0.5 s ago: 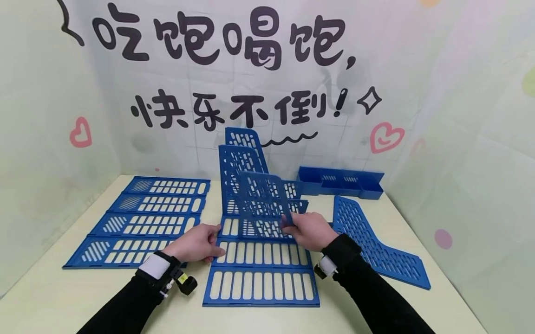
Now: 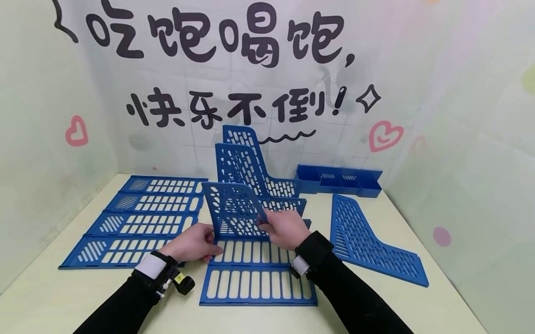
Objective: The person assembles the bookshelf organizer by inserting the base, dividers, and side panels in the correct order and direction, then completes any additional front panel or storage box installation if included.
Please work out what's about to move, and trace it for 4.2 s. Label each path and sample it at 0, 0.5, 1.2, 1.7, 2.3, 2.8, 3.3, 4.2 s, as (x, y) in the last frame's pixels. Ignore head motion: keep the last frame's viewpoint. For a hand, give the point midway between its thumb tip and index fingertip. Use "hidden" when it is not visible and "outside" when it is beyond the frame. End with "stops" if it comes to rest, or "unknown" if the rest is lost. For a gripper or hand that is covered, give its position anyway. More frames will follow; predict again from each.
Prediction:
blue L-shaped divider: (239, 213) (254, 199) stops
blue L-shaped divider: (361, 241) (361, 241) (362, 238) (365, 230) (356, 219) (344, 219) (342, 229) (297, 230)
left hand: (211, 249) (212, 239) (213, 232) (214, 234) (214, 234) (214, 235) (211, 244) (209, 242)
right hand: (253, 223) (285, 211) (362, 249) (365, 245) (358, 238) (349, 241) (342, 245) (307, 244)

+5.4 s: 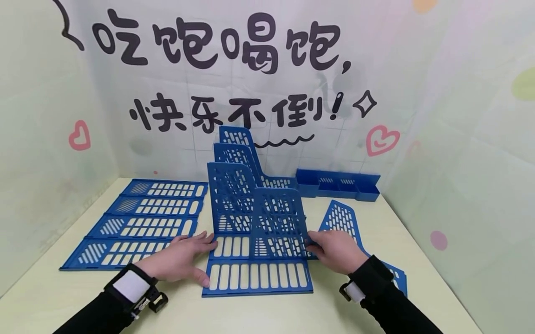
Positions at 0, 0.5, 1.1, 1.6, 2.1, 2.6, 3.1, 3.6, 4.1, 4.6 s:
blue slotted base panel: (249, 247) (249, 247) (249, 247) (249, 247) (263, 251) (265, 246) (268, 239) stops
blue L-shaped divider: (252, 182) (252, 182) (252, 182) (252, 182) (255, 173) stops
blue L-shaped divider: (237, 199) (237, 199) (237, 199) (237, 199) (255, 184) stops
blue L-shaped divider: (279, 226) (249, 235) (232, 231) (235, 227) (245, 214) (247, 209) (246, 201) stops
blue L-shaped divider: (344, 227) (344, 227) (344, 227) (344, 227) (348, 243) (355, 230) (349, 225) (347, 235) (270, 237) (240, 239)
left hand: (208, 264) (209, 261) (212, 257) (210, 267) (214, 252) (213, 247) (212, 249) (212, 252) stops
right hand: (300, 248) (277, 250) (256, 249) (293, 225) (353, 259) (357, 252) (353, 251) (344, 257) (281, 260) (260, 261)

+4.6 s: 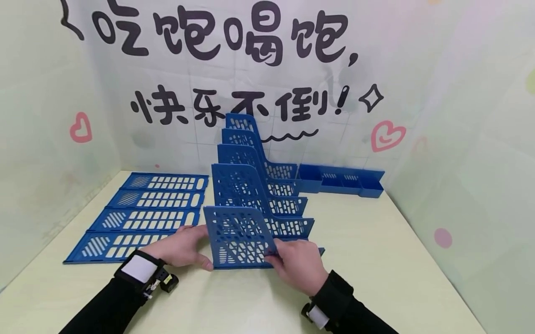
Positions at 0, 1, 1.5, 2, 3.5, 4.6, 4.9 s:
blue slotted base panel: (276, 232) (276, 232) (292, 237) (279, 246) hidden (411, 228) (411, 228)
blue L-shaped divider: (260, 154) (259, 153) (256, 158) (262, 163) hidden (342, 185) (342, 185)
blue L-shaped divider: (259, 168) (258, 167) (258, 174) (264, 181) hidden (335, 222) (335, 222)
blue L-shaped divider: (257, 183) (256, 181) (255, 188) (260, 202) hidden (342, 245) (342, 245)
blue L-shaped divider: (244, 195) (244, 201) (254, 217) (251, 229) hidden (354, 270) (354, 270)
blue L-shaped divider: (243, 240) (244, 244) (256, 261) (250, 279) hidden (370, 317) (370, 317)
blue four-section back panel: (145, 215) (145, 215) (145, 215) (145, 215) (171, 224) (225, 251) (225, 250)
left hand: (214, 251) (219, 216) (223, 231) (219, 248) (185, 235) (229, 242) (226, 237)
right hand: (262, 258) (317, 227) (320, 241) (315, 241) unknown

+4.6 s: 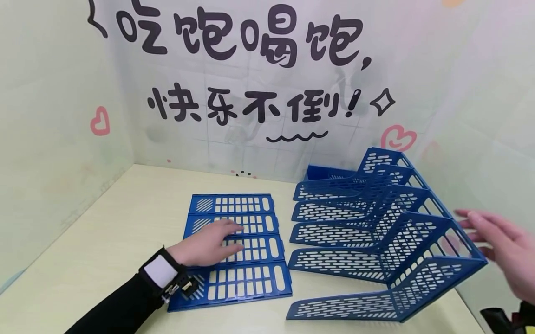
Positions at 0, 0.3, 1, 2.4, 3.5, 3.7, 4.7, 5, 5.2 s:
blue slotted base panel: (422, 232) (422, 232) (422, 232) (423, 212) (412, 226) (414, 224) (414, 224) (414, 222) (412, 219)
blue L-shaped divider: (351, 186) (351, 186) (351, 186) (350, 180) (339, 184) (343, 181) (336, 183) (332, 181) (327, 181)
blue L-shaped divider: (355, 210) (355, 210) (355, 210) (359, 202) (351, 202) (357, 200) (352, 197) (350, 196) (346, 197)
blue L-shaped divider: (361, 236) (361, 236) (361, 236) (375, 228) (371, 229) (377, 223) (375, 225) (373, 223) (368, 223)
blue L-shaped divider: (372, 261) (372, 261) (372, 261) (396, 251) (403, 260) (408, 259) (405, 259) stops
blue L-shaped divider: (393, 302) (393, 302) (393, 302) (427, 286) (463, 289) (463, 290) (465, 286) (466, 285) (453, 288)
right hand: (454, 212) (447, 152) (302, 137) (293, 188) (280, 189) (277, 181) (281, 210) (277, 208) (274, 208)

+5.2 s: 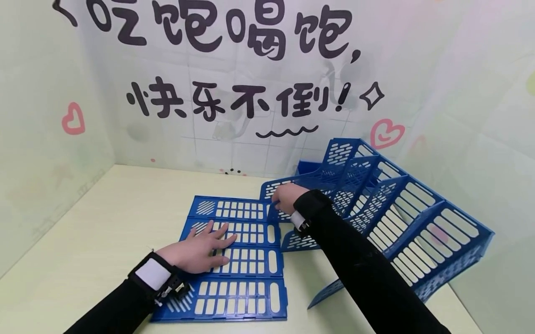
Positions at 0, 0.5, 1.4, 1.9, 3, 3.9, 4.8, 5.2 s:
blue slotted base panel: (403, 212) (399, 206) (396, 206) (396, 206) (386, 206) (387, 207) (390, 199) (390, 199)
blue L-shaped divider: (361, 217) (358, 217) (358, 209) (359, 208) (344, 209) (338, 208) stops
blue L-shaped divider: (395, 252) (389, 250) (393, 238) (394, 235) (380, 240) (379, 240) (376, 225) (370, 223)
blue L-shaped divider: (443, 276) (434, 276) (434, 263) (433, 262) (419, 264) (418, 266) (410, 257) (408, 255)
blue four-section back panel: (229, 253) (229, 254) (232, 251) (232, 251) (233, 252) (232, 251) (239, 236) (241, 238)
left hand: (227, 248) (227, 248) (218, 254) (219, 254) (222, 253) (223, 253) (223, 241) (217, 243)
right hand: (267, 206) (262, 205) (291, 235) (290, 230) (272, 227) (298, 297) (295, 257) (291, 240)

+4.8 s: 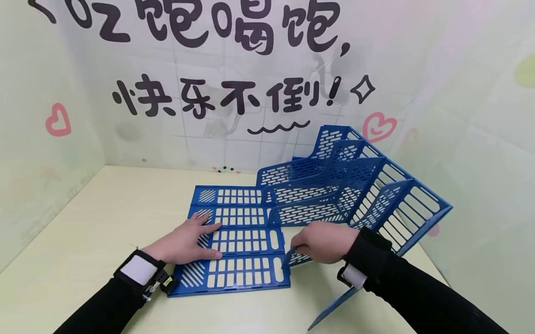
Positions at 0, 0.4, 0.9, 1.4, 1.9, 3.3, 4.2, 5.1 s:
blue L-shaped divider: (368, 219) (362, 218) (355, 218) (343, 231) (343, 231) (343, 231) (343, 231) (359, 225)
blue L-shaped divider: (401, 250) (399, 248) (392, 248) (389, 245) (376, 254) (371, 256) (336, 275) (336, 275)
right hand: (287, 254) (283, 237) (282, 239) (277, 272) (291, 278) (289, 278) (266, 220) (281, 214)

